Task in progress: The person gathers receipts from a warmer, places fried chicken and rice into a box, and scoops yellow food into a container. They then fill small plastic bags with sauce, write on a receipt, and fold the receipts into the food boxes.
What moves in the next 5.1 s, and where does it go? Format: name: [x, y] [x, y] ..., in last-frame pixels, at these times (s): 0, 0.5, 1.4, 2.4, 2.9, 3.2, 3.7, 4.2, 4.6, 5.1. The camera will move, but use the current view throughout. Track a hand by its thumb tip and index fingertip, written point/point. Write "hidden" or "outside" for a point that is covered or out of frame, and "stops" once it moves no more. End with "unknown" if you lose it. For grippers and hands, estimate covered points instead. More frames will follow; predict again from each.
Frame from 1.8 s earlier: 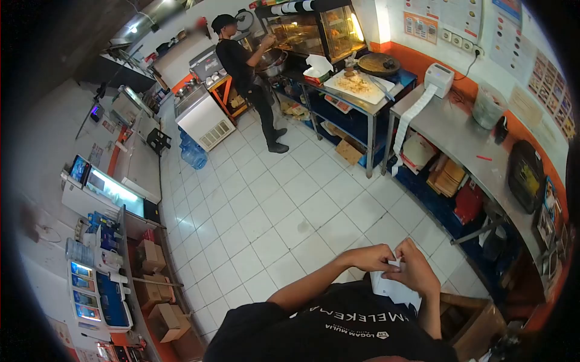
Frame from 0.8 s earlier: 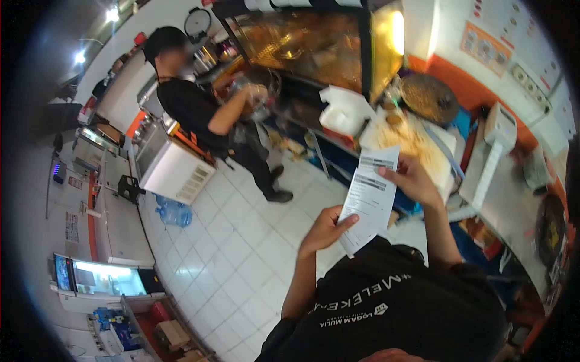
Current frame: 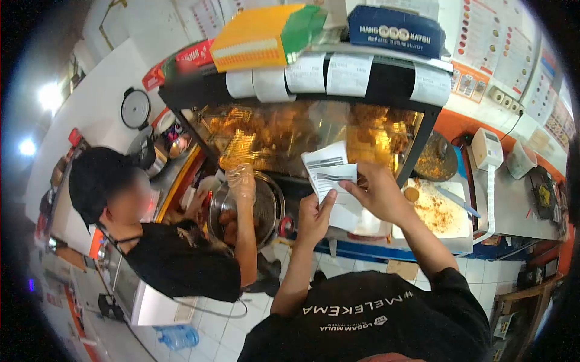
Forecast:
bunch of printed receipts: [332, 179] [340, 207] [336, 228] [313, 241] [306, 234] [301, 233] [305, 217] [267, 168] [252, 153] [252, 175]
white order receipt: [349, 75] [356, 78] [392, 81] stops
white order receipt: [305, 74] [305, 74] [320, 77] [361, 76] stops
white order receipt: [271, 84] [271, 84] [271, 84] [302, 85] [320, 82] stops
white order receipt: [240, 83] [240, 83] [240, 83] [240, 83] [231, 87] [239, 84] [269, 81] [280, 81] stops
white order receipt: hidden hidden hidden hidden hidden hidden hidden hidden [275, 168] [233, 92]
left hand: [336, 192]/[341, 191] [334, 214]/[338, 213] [330, 235]/[334, 230] [308, 247]/[312, 241] [300, 243]/[304, 235] [296, 240]/[300, 234] [301, 223]/[304, 219] [274, 176]/[273, 171] [251, 167]/[261, 164] [243, 177]/[246, 173]
right hand: [346, 186]/[350, 178] [369, 86]/[366, 64] [336, 83]/[329, 61] [318, 81]/[315, 59] [239, 104]/[233, 82] [245, 95]/[239, 72] [271, 87]/[273, 65] [279, 167]/[282, 147] [275, 159]/[278, 133] [240, 79]/[240, 67]

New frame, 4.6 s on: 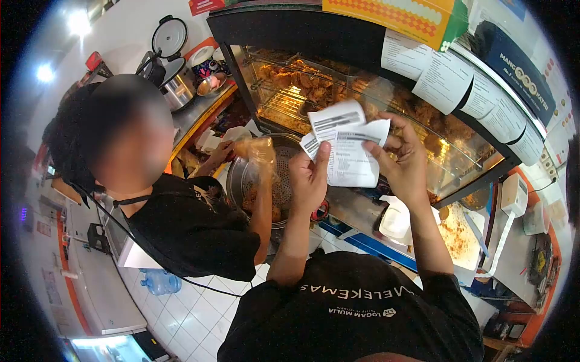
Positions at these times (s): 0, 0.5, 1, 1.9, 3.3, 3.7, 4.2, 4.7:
bunch of printed receipts: [333, 127] [318, 152] [322, 101] [359, 72] [255, 107] [278, 61] [271, 61] [297, 60]
white order receipt: [355, 156] [333, 40] [332, 42] hidden [363, 39] stops
white order receipt: hidden hidden hidden hidden [293, 40] [298, 37] [296, 29] [318, 41]
left hand: [328, 146]/[337, 144] [308, 152]/[310, 146] [309, 97]/[304, 68] [359, 54]/[369, 19] [232, 85]/[229, 66] [289, 30]/[304, 12] [274, 27]/[281, 7] [307, 24]/[317, 10]
right hand: [364, 147]/[376, 116] [351, 28]/[355, 15] [351, 34]/[367, 18] [400, 71]/[389, 57] [316, 38]/[307, 26] [308, 36]/[306, 17] [313, 39]/[318, 14] [312, 56]/[329, 25]

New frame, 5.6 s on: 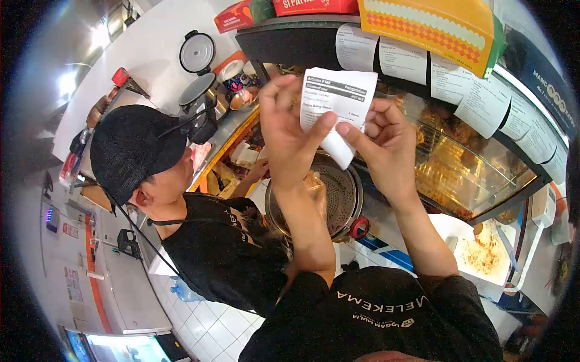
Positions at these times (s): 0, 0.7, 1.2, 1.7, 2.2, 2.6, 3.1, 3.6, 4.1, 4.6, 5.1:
bunch of printed receipts: [337, 107] [354, 103] [302, 41] [294, 45] [298, 42] [294, 33] [295, 35] [296, 35] [303, 37] [294, 38] [284, 39]
left hand: [333, 112]/[291, 74] [321, 124]/[305, 102] [277, 34]/[276, 22] [272, 43]/[284, 25] [278, 35]/[288, 26] [290, 40]/[293, 24] [287, 41]/[293, 23] [287, 40]/[295, 25] [303, 39]/[307, 26] [323, 40]/[324, 20] [293, 49]/[286, 27]
right hand: [343, 126]/[352, 100] [379, 100]/[374, 97] [328, 37]/[328, 22] [311, 47]/[306, 27] [311, 43]/[316, 30] [306, 45]/[311, 36] [315, 46]/[315, 32] [315, 45]/[318, 37] [315, 47]/[317, 32] [304, 46]/[310, 28] [445, 266]/[439, 258]

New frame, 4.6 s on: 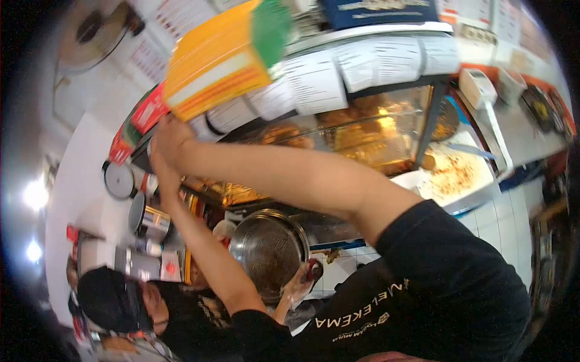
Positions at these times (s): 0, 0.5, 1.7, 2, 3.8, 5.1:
piece of fried chicken: hidden hidden hidden hidden [271, 147] [453, 162]
left hand: [175, 139]/[168, 121] [159, 165]/[145, 152] [424, 227]/[419, 227] [387, 312]/[383, 311] [251, 294]/[252, 282] [339, 275]/[335, 266]
right hand: [172, 148]/[168, 130] [397, 234]/[388, 230] [456, 217]/[457, 208] [372, 296]/[361, 287] [254, 149]/[273, 140] [454, 153]/[451, 146]

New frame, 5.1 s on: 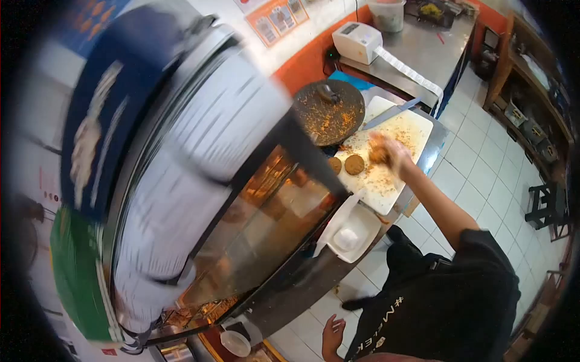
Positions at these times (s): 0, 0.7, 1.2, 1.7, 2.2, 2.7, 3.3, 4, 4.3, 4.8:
white paper food box with rice: [350, 231] [350, 231] [350, 231] [350, 231] [353, 233] [358, 234] [370, 169] [361, 161] [361, 162] [382, 204]
piece of fried chicken: [379, 152] [320, 121] [320, 121] [320, 121] [320, 121] [320, 121] [320, 121] [345, 137] [357, 147] [378, 181]
dark stone pestle: [328, 94] [322, 90] [321, 105] [325, 113] [320, 118] [320, 97] [314, 108] [326, 104] [339, 112] [336, 111]
left hand: [344, 322]/[335, 315] [382, 307]/[370, 309] [387, 301]/[375, 304] [385, 297]/[372, 299] [337, 242]/[324, 252] [345, 250]/[341, 251] [378, 168]/[375, 190] [370, 157]/[364, 182] [370, 158]/[366, 183] [391, 201]/[381, 222]
right hand: [374, 146]/[366, 139] [324, 96]/[323, 83] [312, 103]/[316, 99] [312, 106]/[322, 105] [307, 121]/[314, 118] [311, 90]/[317, 93] [305, 113]/[312, 110] [317, 98]/[324, 102] [326, 112]/[329, 117] [345, 110]/[333, 102]

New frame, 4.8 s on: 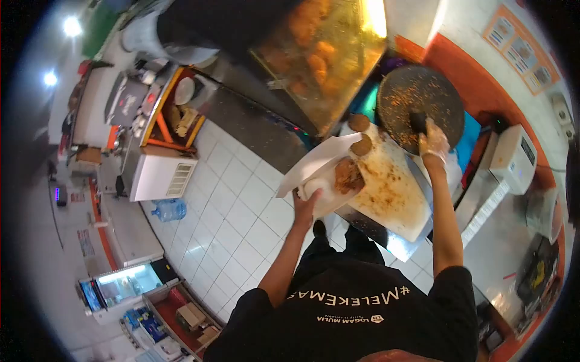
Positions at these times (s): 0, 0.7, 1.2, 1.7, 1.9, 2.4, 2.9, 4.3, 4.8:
white order receipt: hidden [174, 33] [174, 33] [174, 33] [174, 33] [242, 98] [400, 312] [507, 270] [514, 270]
white paper food box with rice: [328, 181] [284, 145] [287, 146] [287, 146] [287, 146] [287, 146] [286, 145] [521, 248] [523, 248]
piece of fried chicken: [348, 176] [313, 163] [287, 153] [287, 153] [287, 153] [287, 153] [295, 155] [522, 255] [524, 253]
sliding glass warmer door: hidden [238, 74] [238, 74] [226, 71] [218, 65] [259, 48] [259, 48] hidden hidden
left hand: [319, 189]/[303, 181] [281, 168]/[272, 152] [351, 160]/[357, 148] [217, 85]/[203, 67] [225, 68]/[201, 53] [242, 127]/[238, 121] [266, 132]/[269, 128] [518, 234]/[518, 229] [549, 217]/[549, 211]
right hand: [422, 133]/[430, 119] [365, 162]/[367, 152] [292, 203]/[308, 187] [371, 157]/[381, 148] [350, 106]/[362, 102] [254, 121]/[262, 110] [388, 321]/[425, 325] [503, 273]/[508, 266] [494, 317]/[494, 316]

